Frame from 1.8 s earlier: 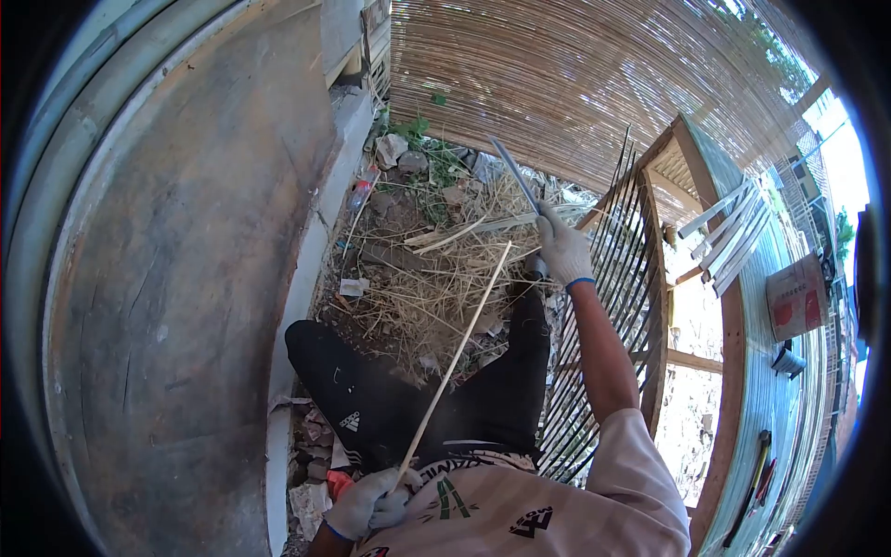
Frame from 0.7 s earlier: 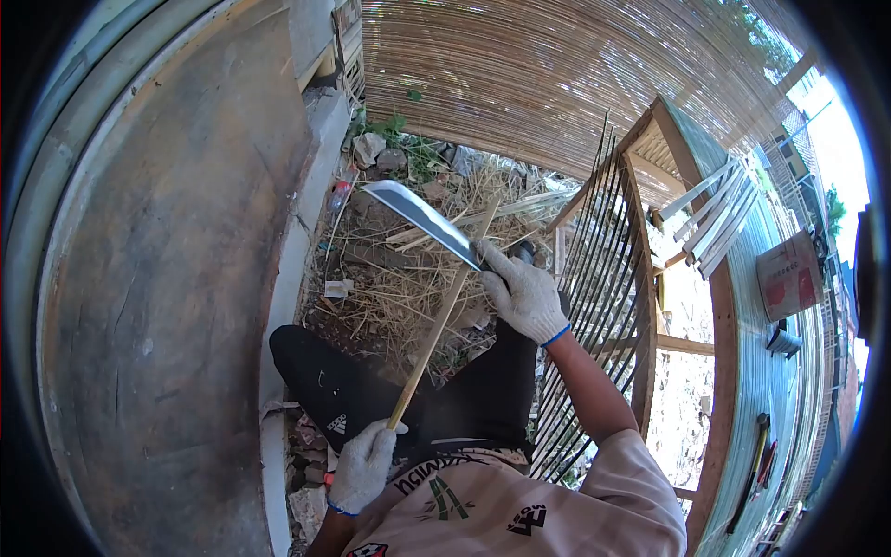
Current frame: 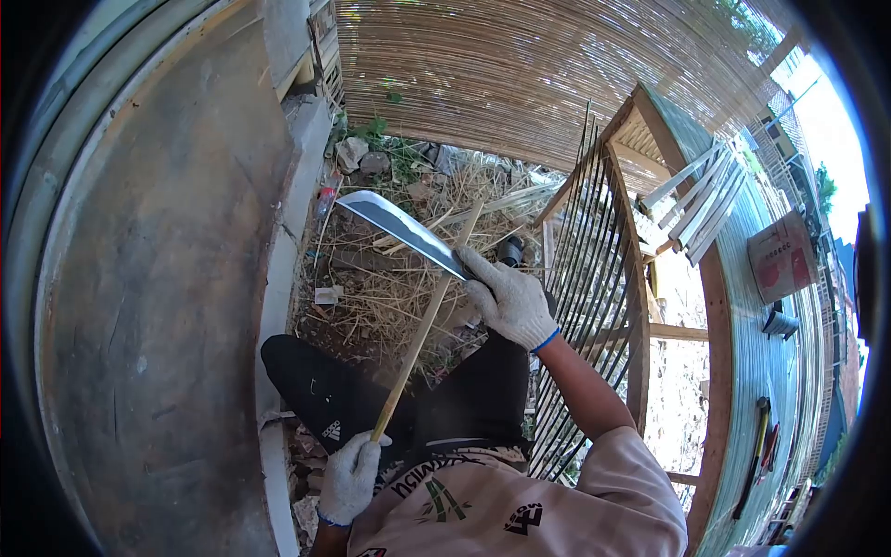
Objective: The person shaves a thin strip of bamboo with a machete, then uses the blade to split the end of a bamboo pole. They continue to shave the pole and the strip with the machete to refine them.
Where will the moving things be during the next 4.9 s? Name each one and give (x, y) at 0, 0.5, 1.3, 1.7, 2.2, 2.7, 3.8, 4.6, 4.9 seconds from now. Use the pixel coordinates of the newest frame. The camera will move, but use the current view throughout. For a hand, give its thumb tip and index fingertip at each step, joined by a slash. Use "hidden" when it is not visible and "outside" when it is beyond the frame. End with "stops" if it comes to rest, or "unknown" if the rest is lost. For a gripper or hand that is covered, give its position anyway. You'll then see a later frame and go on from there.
machete: (429, 246) (448, 234) (431, 252) (394, 289) (461, 211) (364, 339) (415, 228) (404, 254) (460, 178)
thin bamboo strip: (415, 351) (413, 352) (405, 352) (409, 354) (399, 345) (398, 319) (407, 359) (407, 365) (424, 375)
left hand: (373, 446)/(383, 444) (370, 445)/(385, 445) (376, 435)/(395, 438) (386, 434)/(404, 436) (375, 440)/(400, 443) (380, 401)/(403, 408) (369, 445)/(393, 462) (364, 451)/(378, 473) (365, 479)/(384, 500)
right hand: (476, 287)/(468, 253) (484, 280)/(491, 235) (468, 297)/(477, 251) (435, 323)/(428, 281) (492, 257)/(496, 224) (414, 366)/(398, 323) (455, 265)/(452, 229) (455, 299)/(447, 260) (486, 225)/(488, 197)

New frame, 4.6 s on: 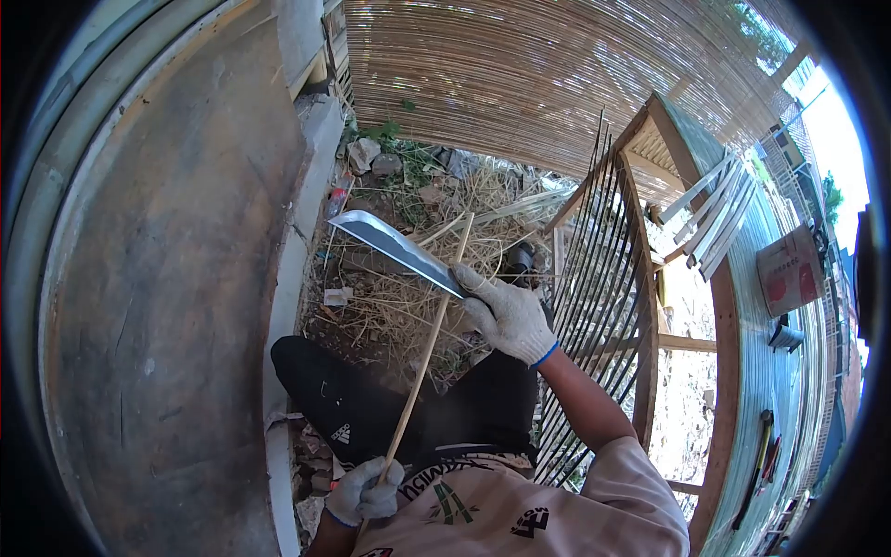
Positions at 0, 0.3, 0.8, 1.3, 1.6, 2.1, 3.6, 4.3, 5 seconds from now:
machete: (420, 262) (479, 187) (438, 251) (390, 329) (382, 336) (374, 334) (390, 272) (381, 330) (381, 318)
thin bamboo strip: (420, 373) (436, 383) (380, 293) (407, 303) (413, 309) (420, 307) (421, 334) (428, 315) (421, 322)
left hand: (375, 458)/(389, 480) (375, 485)/(393, 505) (378, 375)/(387, 362) (399, 379)/(414, 376) (398, 381)/(417, 383) (401, 386)/(421, 389) (404, 412)/(421, 416) (410, 400)/(421, 402) (405, 400)/(416, 402)
right hand: (471, 309)/(464, 269) (505, 235)/(506, 206) (459, 309)/(454, 308) (425, 352)/(412, 358) (410, 343)/(398, 347) (401, 330)/(404, 347) (424, 280)/(422, 300) (412, 330)/(417, 351) (410, 313)/(428, 341)

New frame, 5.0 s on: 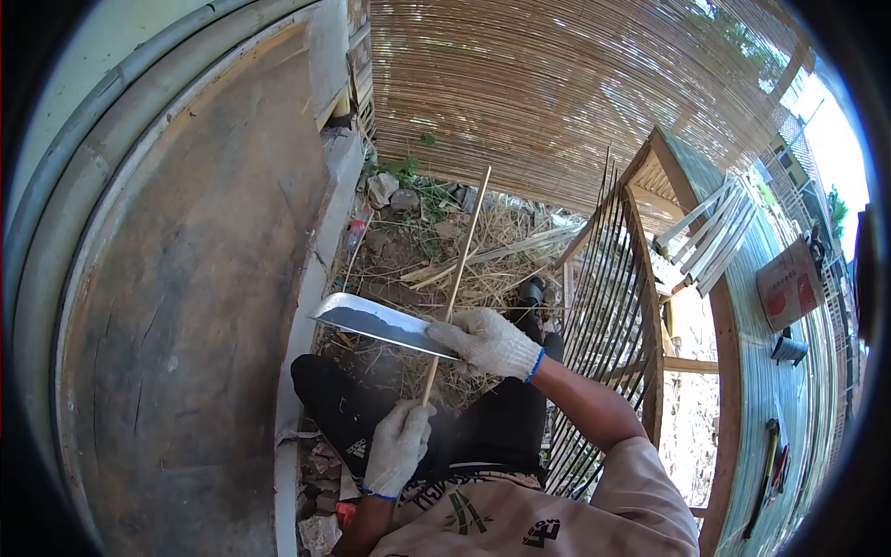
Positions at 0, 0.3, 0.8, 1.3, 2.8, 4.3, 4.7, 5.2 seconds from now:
machete: (406, 331) (437, 278) (523, 217) (428, 340) (473, 258) (459, 295) (462, 269) (524, 201)
thin bamboo strip: (441, 338) (449, 349) (442, 362) (426, 335) (454, 350) (454, 347) (451, 356) (451, 387)
left hand: (424, 410)/(434, 413) (424, 422)/(433, 426) (408, 442)/(418, 447) (410, 395)/(430, 404) (433, 422)/(447, 426) (428, 420)/(448, 411) (425, 430)/(442, 419) (416, 461)/(431, 452)
right hand: (433, 327)/(448, 355) (464, 283)/(468, 308) (535, 235)/(522, 260) (451, 369)/(450, 314) (488, 292)/(488, 254) (473, 321)/(471, 280) (479, 294)/(477, 256) (529, 227)/(535, 200)

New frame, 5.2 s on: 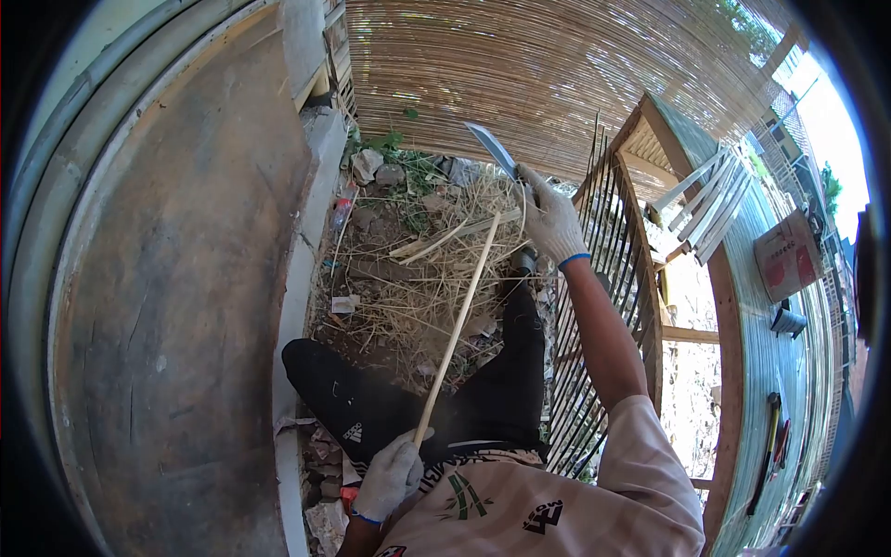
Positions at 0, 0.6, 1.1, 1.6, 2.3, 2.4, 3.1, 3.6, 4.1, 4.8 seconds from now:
machete: (511, 167) (427, 311) (463, 238) (489, 283) (458, 347) (450, 330) (430, 272) (445, 245) (415, 285) (387, 365)
thin bamboo strip: (444, 365) (422, 333) (433, 364) (241, 200) (179, 380) (181, 375) (374, 349) (428, 307) (429, 289) (413, 309)
left hand: (413, 444)/(428, 433) (404, 399)/(425, 399) (404, 436)/(426, 439) (252, 386)/(266, 365) (87, 400)/(92, 359) (107, 441)/(127, 417) (351, 373)/(352, 357) (396, 422)/(383, 390) (424, 394)/(427, 382) (410, 391)/(408, 385)
right hand: (517, 194)/(523, 166) (447, 335)/(433, 295) (483, 263)/(476, 234) (487, 280)/(471, 289) (472, 356)/(454, 360) (468, 349)/(449, 353) (416, 306)/(415, 301) (440, 284)/(444, 260) (464, 318)/(453, 278) (429, 382)/(413, 345)

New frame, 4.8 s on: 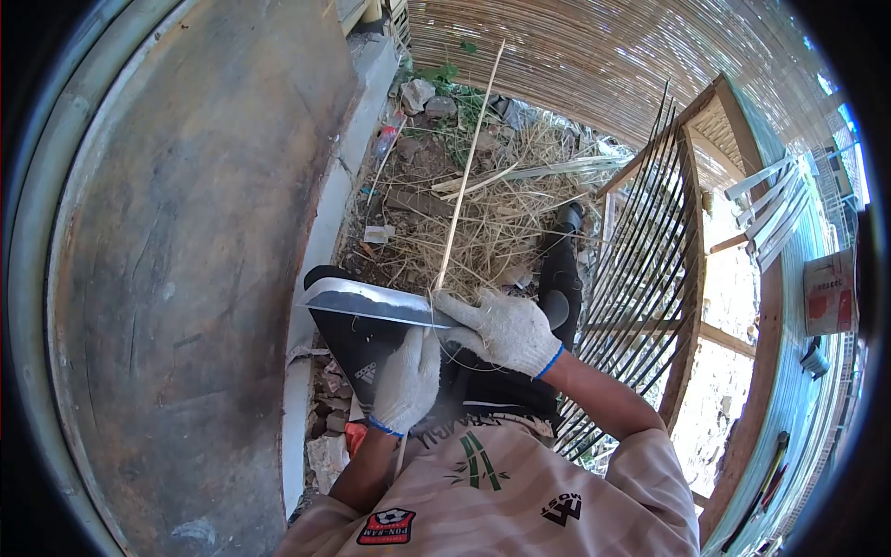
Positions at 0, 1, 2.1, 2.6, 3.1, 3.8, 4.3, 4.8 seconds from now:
machete: (411, 309) (424, 290) (562, 141) (532, 186) (422, 319) (447, 261) (536, 149) (445, 273)
thin bamboo strip: (448, 251) (463, 264) (491, 295) (469, 235) (469, 240) (465, 262) (489, 274) (475, 248)
left hand: (431, 341)/(430, 333) (432, 352)/(432, 337) (396, 436)/(407, 424) (407, 393)/(424, 383) (422, 368)/(431, 357) (413, 383)/(421, 376) (398, 422)/(407, 411) (415, 374)/(433, 375)
right hand: (454, 334)/(442, 291) (474, 320)/(462, 281) (577, 171)/(580, 150) (538, 234)/(533, 220) (459, 345)/(445, 299) (480, 290)/(474, 245) (551, 180)/(554, 150) (478, 303)/(470, 260)

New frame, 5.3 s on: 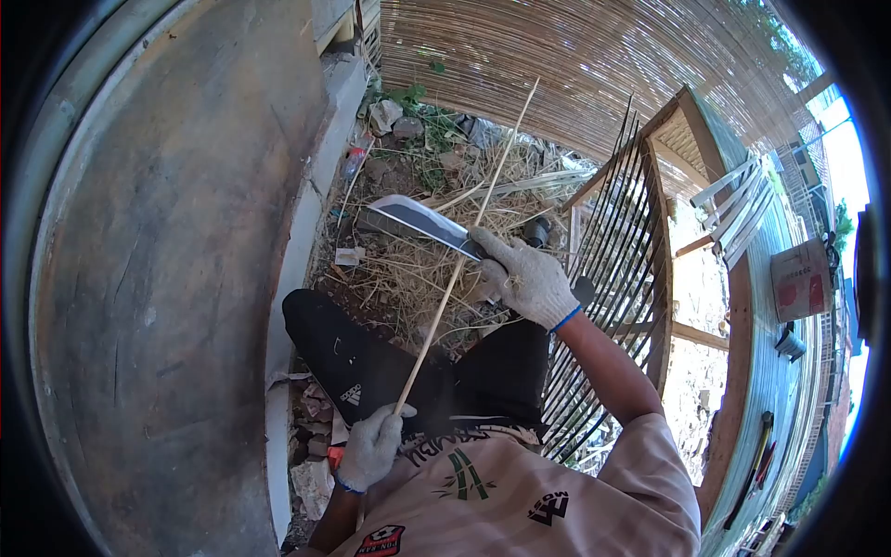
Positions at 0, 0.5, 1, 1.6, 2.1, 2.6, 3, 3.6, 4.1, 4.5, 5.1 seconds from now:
machete: (457, 238) (422, 311) (454, 248) (508, 156) (497, 205) (447, 288) (513, 195) (540, 175) (413, 317) (450, 249) (409, 322)
thin bamboo strip: (451, 284) (456, 254) (457, 280) (460, 280) (473, 291) (470, 271) (469, 306) (444, 291) (439, 261) (443, 274) (443, 246)
left hand: (395, 417)/(409, 414) (411, 380)/(422, 376) (409, 398)/(416, 393) (384, 429)/(398, 423) (405, 410)/(420, 410) (411, 387)/(428, 397) (388, 441)/(406, 448) (377, 426)/(394, 429) (390, 374)/(405, 383) (386, 396)/(400, 405) (401, 386)/(412, 376)
right hand: (487, 265)/(482, 228) (456, 338)/(446, 294) (486, 280)/(480, 242) (527, 180)/(530, 154) (515, 228)/(517, 191) (469, 321)/(466, 280) (532, 229)/(530, 198) (555, 200)/(566, 170) (440, 343)/(427, 304) (473, 277)/(467, 242) (443, 346)/(432, 304)

